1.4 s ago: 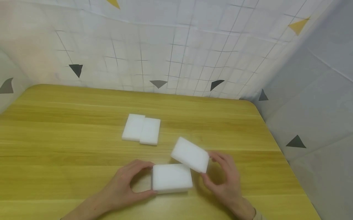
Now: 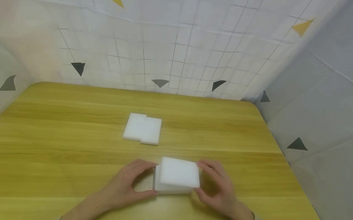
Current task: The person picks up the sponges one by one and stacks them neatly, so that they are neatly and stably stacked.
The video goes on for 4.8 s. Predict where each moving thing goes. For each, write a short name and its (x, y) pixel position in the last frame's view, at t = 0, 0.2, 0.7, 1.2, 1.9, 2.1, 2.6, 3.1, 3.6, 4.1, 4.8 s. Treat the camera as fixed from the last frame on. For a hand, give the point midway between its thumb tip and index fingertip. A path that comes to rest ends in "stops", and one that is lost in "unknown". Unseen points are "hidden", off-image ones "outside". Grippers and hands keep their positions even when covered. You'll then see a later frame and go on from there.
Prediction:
white rectangular sponge: (151, 131) (151, 131) (151, 131) (151, 131) (151, 131) (151, 131) (151, 131) (151, 131) (153, 133) (153, 137) (154, 139)
left hand: (160, 180) (160, 181) (160, 181) (160, 180) (156, 168) (151, 161) (152, 155) (153, 155) (154, 156) (153, 157) (152, 159)

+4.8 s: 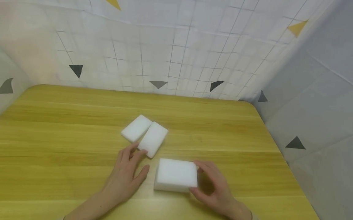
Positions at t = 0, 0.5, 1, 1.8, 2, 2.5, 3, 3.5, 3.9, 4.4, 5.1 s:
white rectangular sponge: (153, 139) (153, 139) (153, 140) (154, 138) (162, 137) (162, 136) (161, 140) (163, 148) (162, 148) (164, 145) (164, 145)
left hand: (150, 159) (151, 159) (151, 160) (151, 157) (153, 157) (157, 153) (158, 156) (157, 158) (156, 157) (155, 154) (153, 151)

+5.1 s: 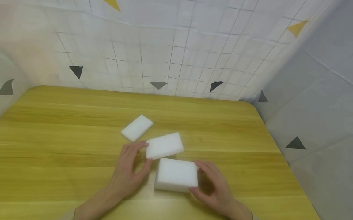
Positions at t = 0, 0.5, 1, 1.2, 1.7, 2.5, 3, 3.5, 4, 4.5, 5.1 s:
white rectangular sponge: (164, 146) (170, 153) (176, 161) (177, 165) (179, 168) (179, 169) stops
left hand: (153, 152) (156, 158) (160, 164) (161, 167) (164, 169) (164, 170) (165, 172) (165, 172) (164, 170) (151, 150) (135, 138)

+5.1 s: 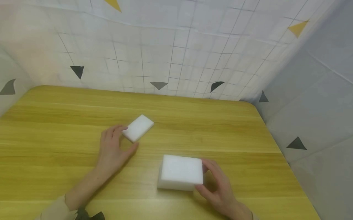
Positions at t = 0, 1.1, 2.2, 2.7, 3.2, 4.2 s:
white rectangular sponge: (138, 128) (142, 132) (149, 132) (151, 136) (153, 137) (167, 154)
left hand: (135, 138) (139, 140) (140, 140) (140, 141) (141, 143) (153, 156)

